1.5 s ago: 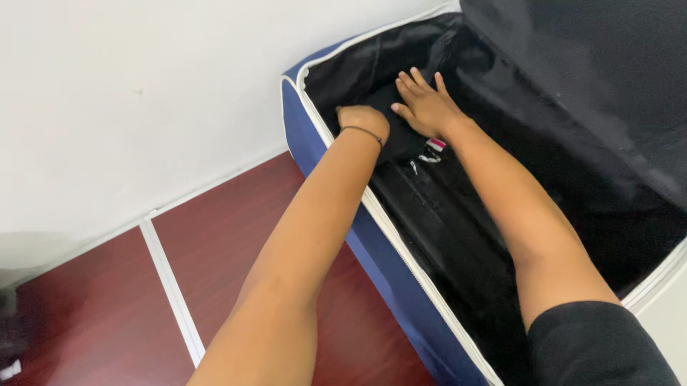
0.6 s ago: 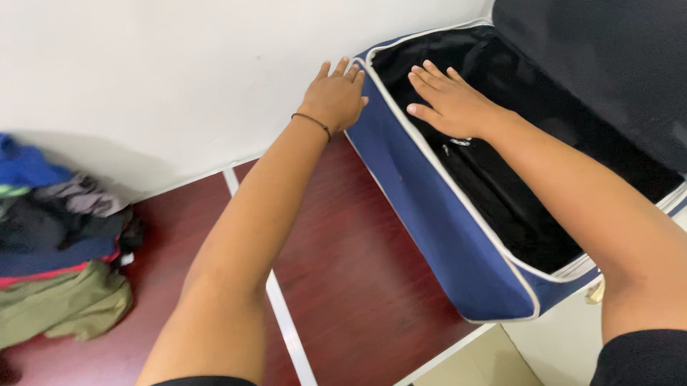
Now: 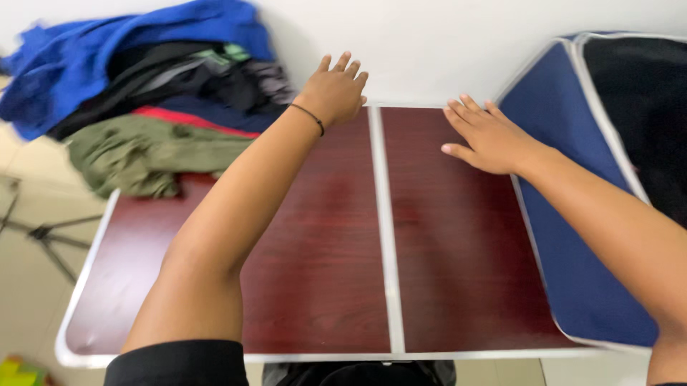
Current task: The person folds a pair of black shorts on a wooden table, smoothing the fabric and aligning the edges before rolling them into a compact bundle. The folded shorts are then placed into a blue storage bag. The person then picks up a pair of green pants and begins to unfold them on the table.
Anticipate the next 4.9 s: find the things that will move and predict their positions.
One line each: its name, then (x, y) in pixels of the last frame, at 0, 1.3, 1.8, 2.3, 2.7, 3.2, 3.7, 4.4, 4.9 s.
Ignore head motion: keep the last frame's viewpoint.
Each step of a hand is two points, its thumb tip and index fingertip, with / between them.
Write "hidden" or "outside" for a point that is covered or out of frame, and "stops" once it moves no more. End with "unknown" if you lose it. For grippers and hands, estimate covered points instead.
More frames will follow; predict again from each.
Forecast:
green pants: (156, 152) (119, 194) (235, 193) (290, 191) (282, 192) (288, 181) (313, 180) (311, 175) (304, 198)
left hand: (363, 100)/(364, 74) (120, 226)/(111, 206) (203, 189)/(203, 165) (250, 164)/(250, 150) (239, 166)/(227, 156) (232, 176)/(197, 163) (215, 180)/(195, 165) (200, 189)/(200, 176) (200, 192)/(199, 170)
right hand: (445, 150)/(447, 108) (215, 209)/(204, 201) (328, 196)/(333, 198) (391, 200)/(377, 189) (353, 223)/(326, 200) (361, 192)/(346, 190) (427, 194)/(422, 201) (358, 211)/(361, 184) (384, 193)/(388, 190)

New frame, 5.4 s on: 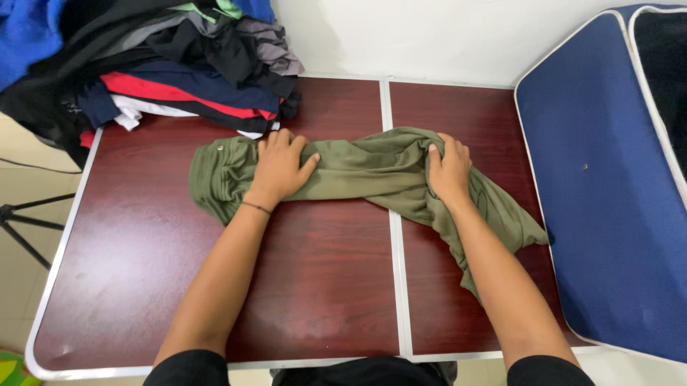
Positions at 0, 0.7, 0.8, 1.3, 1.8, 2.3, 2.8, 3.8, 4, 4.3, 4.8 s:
green pants: (376, 168) (375, 166) (374, 165) (387, 156) (391, 208) (385, 201) (376, 197) (368, 180) (365, 159) (366, 157) (357, 162)
left hand: (316, 159)/(305, 147) (314, 203)/(298, 186) (305, 209)/(294, 193) (269, 180)/(275, 159) (265, 155)/(269, 146) (311, 205)/(302, 183) (291, 157)/(285, 153) (321, 211)/(313, 174) (317, 191)/(304, 157) (307, 181)/(296, 160) (296, 192)/(283, 185)
right hand: (432, 149)/(439, 136) (396, 196)/(405, 182) (398, 216)/(401, 195) (463, 180)/(450, 174) (477, 157)/(468, 155) (455, 158)/(458, 146) (422, 178)/(419, 162) (428, 204)/(443, 164) (434, 169)/(446, 135) (456, 130)/(458, 122) (448, 140)/(457, 138)

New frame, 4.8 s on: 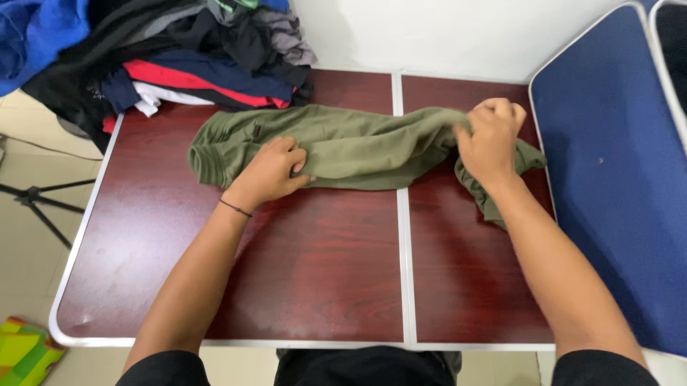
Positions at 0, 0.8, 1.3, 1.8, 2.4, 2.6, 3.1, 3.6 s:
green pants: (365, 147) (362, 162) (349, 183) (345, 204) (358, 197) (365, 190) (348, 188) (344, 195)
left hand: (304, 176)/(291, 169) (280, 173)/(269, 173) (264, 214)/(255, 216) (376, 159)/(384, 138) (399, 132)/(398, 128) (391, 122)/(392, 116) (381, 134)/(382, 112) (308, 113)/(307, 112)
right hand: (458, 126)/(467, 125) (506, 153)/(502, 144) (495, 204)/(491, 196) (464, 180)/(470, 164) (493, 156)/(494, 149) (499, 102)/(503, 92) (442, 110)/(449, 108) (450, 160)/(462, 148)

